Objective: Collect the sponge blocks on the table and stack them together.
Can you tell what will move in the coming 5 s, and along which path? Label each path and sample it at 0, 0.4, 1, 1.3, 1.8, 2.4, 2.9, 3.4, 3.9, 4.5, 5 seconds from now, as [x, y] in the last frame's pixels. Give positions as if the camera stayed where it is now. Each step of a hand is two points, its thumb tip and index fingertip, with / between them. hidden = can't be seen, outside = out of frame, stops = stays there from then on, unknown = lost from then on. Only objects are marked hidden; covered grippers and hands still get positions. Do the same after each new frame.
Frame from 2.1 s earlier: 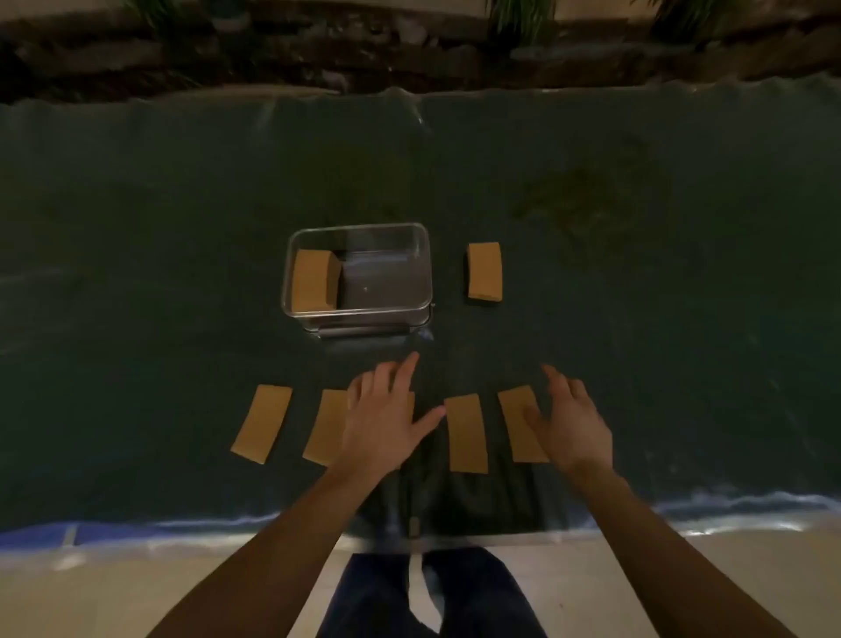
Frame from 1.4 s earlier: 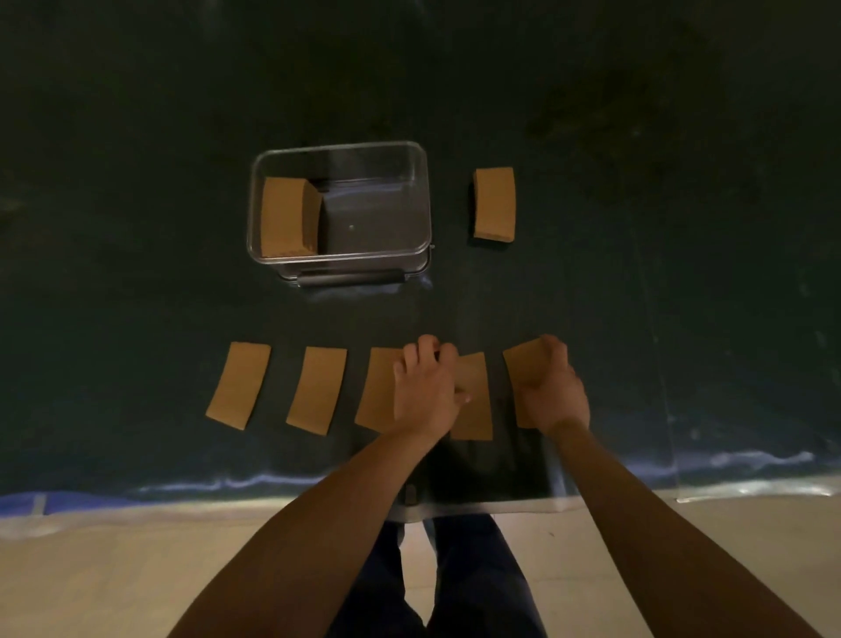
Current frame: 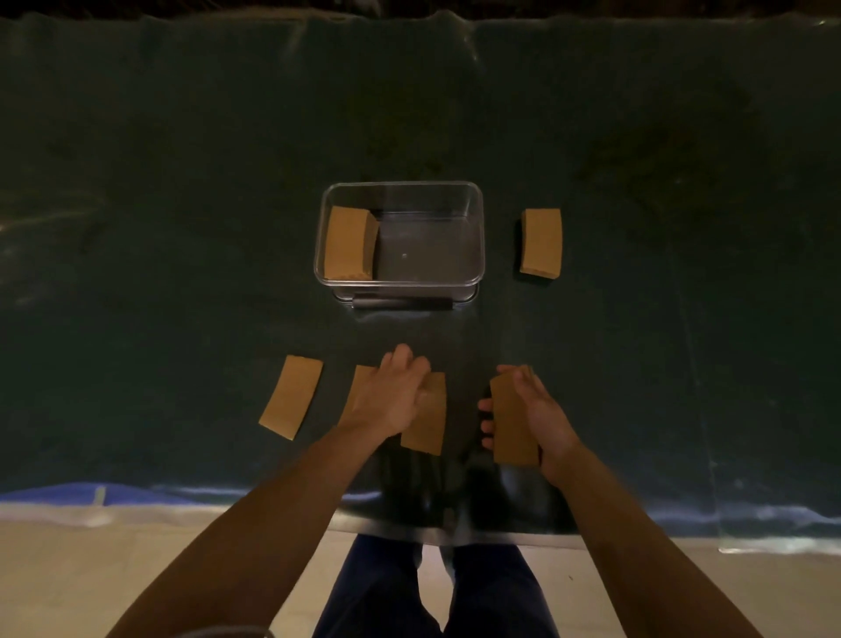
flat tan sponge piece: [513, 421] [496, 424] [469, 429] [449, 409] [440, 413] [429, 401] [412, 393] [376, 386] [406, 382] [533, 330] [598, 303]
flat tan sponge piece: [426, 414] [376, 413] hidden hidden hidden hidden hidden hidden hidden hidden hidden
flat tan sponge piece: [359, 393] [365, 410] [449, 411] hidden hidden hidden hidden hidden hidden hidden hidden
flat tan sponge piece: [292, 396] [292, 396] [292, 396] [292, 396] [292, 396] [290, 403] [341, 399] [373, 383] hidden hidden hidden
left hand: [416, 390]/[418, 376] [355, 380]/[371, 351] [422, 392]/[429, 373] [437, 379]/[452, 352] [444, 462]/[472, 335] [312, 392]/[319, 341] [340, 355]/[355, 355] [375, 333]/[384, 328] [412, 439]/[444, 302] [531, 389]/[584, 249] [595, 361]/[643, 224]
right hand: [512, 371]/[495, 373] [497, 377]/[481, 377] [465, 361]/[426, 386] [460, 346]/[412, 384] [437, 338]/[403, 356] [456, 336]/[421, 356] [423, 323]/[395, 347] [389, 312]/[353, 345] [438, 287]/[396, 313] [559, 241]/[505, 254] [600, 216]/[536, 260]

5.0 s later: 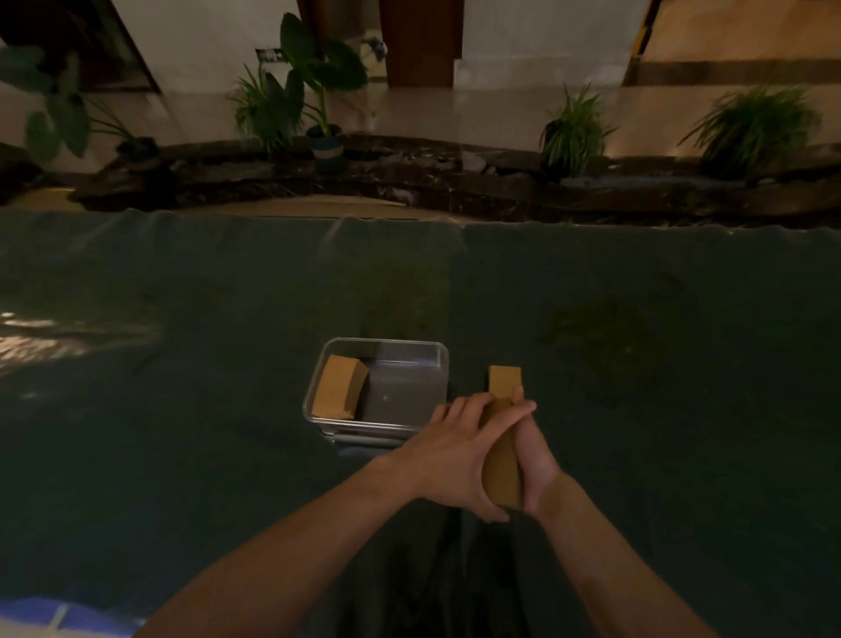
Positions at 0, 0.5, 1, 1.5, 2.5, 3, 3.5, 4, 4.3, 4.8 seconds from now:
flat tan sponge piece: [502, 460] [474, 432] [454, 406] [473, 390] hidden hidden hidden hidden hidden hidden
stack of tan sponge pieces: [505, 383] [505, 383] [505, 383] [505, 383] [504, 390] [502, 393] [489, 387] [426, 429] [395, 516] [338, 599]
left hand: [507, 514]/[535, 398] [475, 486]/[502, 380] [451, 399]/[428, 358] [457, 388]/[461, 380] [497, 387]/[487, 382] [501, 385]/[494, 389] [476, 383]/[476, 386] [424, 485]/[409, 407] [399, 596]/[369, 515] outside/[306, 613]
right hand: [511, 387]/[469, 416] [485, 398]/[467, 402] [463, 407]/[460, 403] [482, 388]/[484, 380] [514, 392]/[528, 390] [506, 389]/[515, 396] [481, 381]/[493, 380] [403, 437]/[426, 420] [360, 529]/[381, 503] [300, 619]/[329, 587]

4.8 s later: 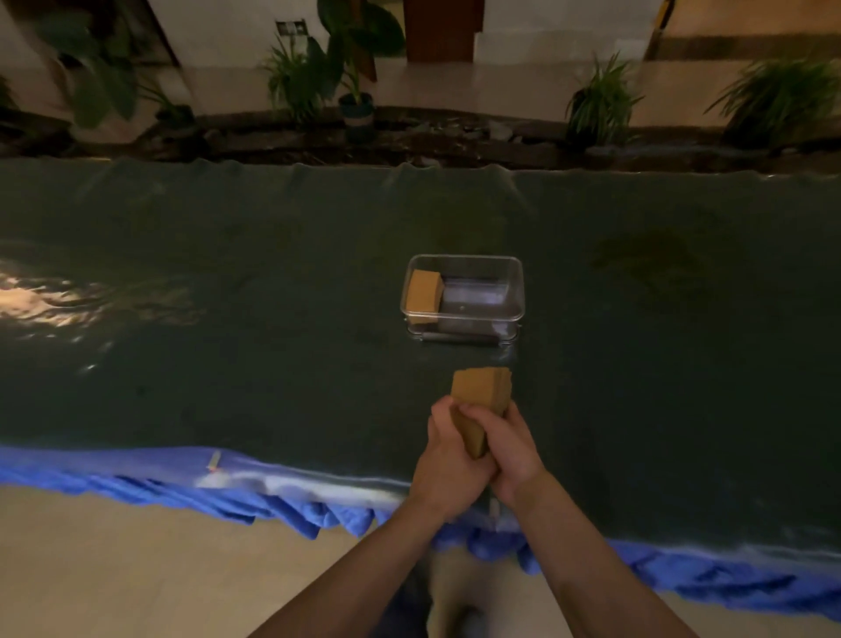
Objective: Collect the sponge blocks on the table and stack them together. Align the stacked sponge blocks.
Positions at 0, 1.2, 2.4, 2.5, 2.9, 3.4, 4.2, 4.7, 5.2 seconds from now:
stack of tan sponge pieces: [480, 401] [403, 382] [406, 389] [406, 385] [408, 390] [410, 389] [417, 389] stops
left hand: [497, 455]/[462, 403] [396, 362]/[398, 373] [357, 382]/[345, 363] [384, 381]/[378, 365] [363, 375]/[366, 369] [384, 376]/[383, 365] [409, 410]/[411, 378] stops
right hand: [460, 405]/[472, 394] [409, 395]/[415, 369] [411, 405]/[423, 383] [413, 407]/[426, 383] [414, 407]/[420, 378] [414, 411]/[425, 385] [424, 404]/[439, 358] [439, 408]/[467, 381] [431, 419]/[452, 378]

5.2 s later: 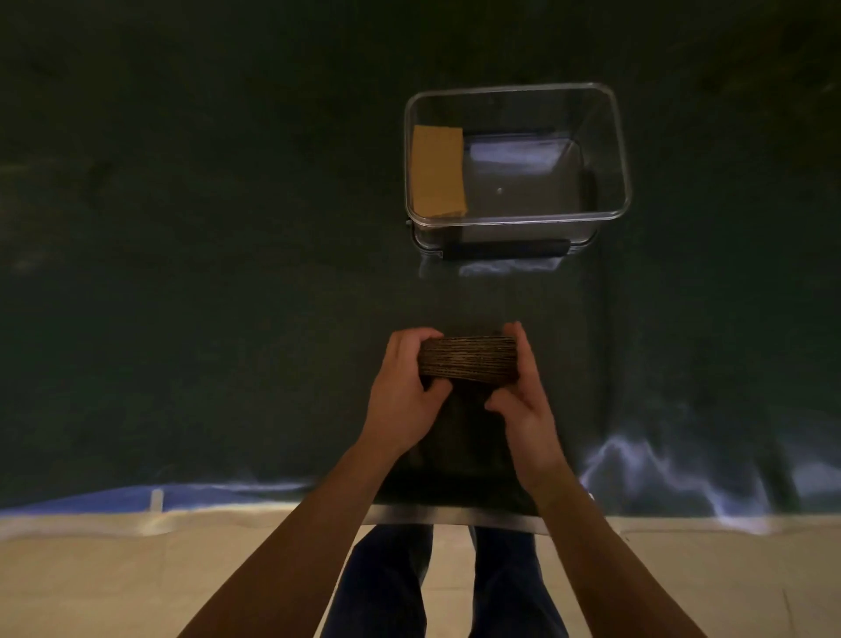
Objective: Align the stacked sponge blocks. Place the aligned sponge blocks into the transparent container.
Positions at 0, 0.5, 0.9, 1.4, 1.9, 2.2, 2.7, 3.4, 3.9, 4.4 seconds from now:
stack of tan sponge pieces: [468, 359] [460, 355] [455, 356] [454, 355] [453, 355] [452, 333] [469, 225] [635, 131] [579, 127] [557, 175]
left hand: [440, 380]/[437, 336] [433, 378]/[429, 334] [430, 382]/[426, 336] [426, 378]/[423, 335] [428, 378]/[422, 337] [431, 357]/[421, 309] [466, 233]/[466, 240] [656, 112]/[593, 128] [579, 109]/[553, 120] [557, 160]/[532, 158]
right hand: [488, 401]/[511, 329] [477, 380]/[487, 336] [470, 386]/[482, 336] [473, 381]/[485, 335] [464, 382]/[471, 333] [460, 365]/[473, 320] [449, 247]/[455, 263] [690, 79]/[639, 120] [668, 96]/[660, 105] [616, 147]/[608, 133]

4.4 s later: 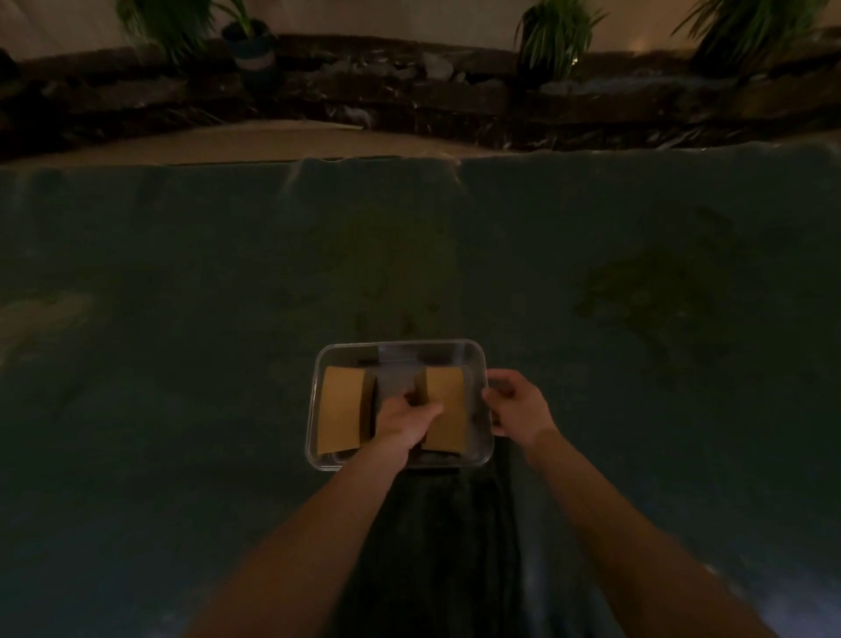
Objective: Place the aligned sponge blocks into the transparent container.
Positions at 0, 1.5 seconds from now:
stack of tan sponge pieces: [444, 409] [462, 407]
left hand: [441, 401]/[426, 390] [457, 404]/[457, 413]

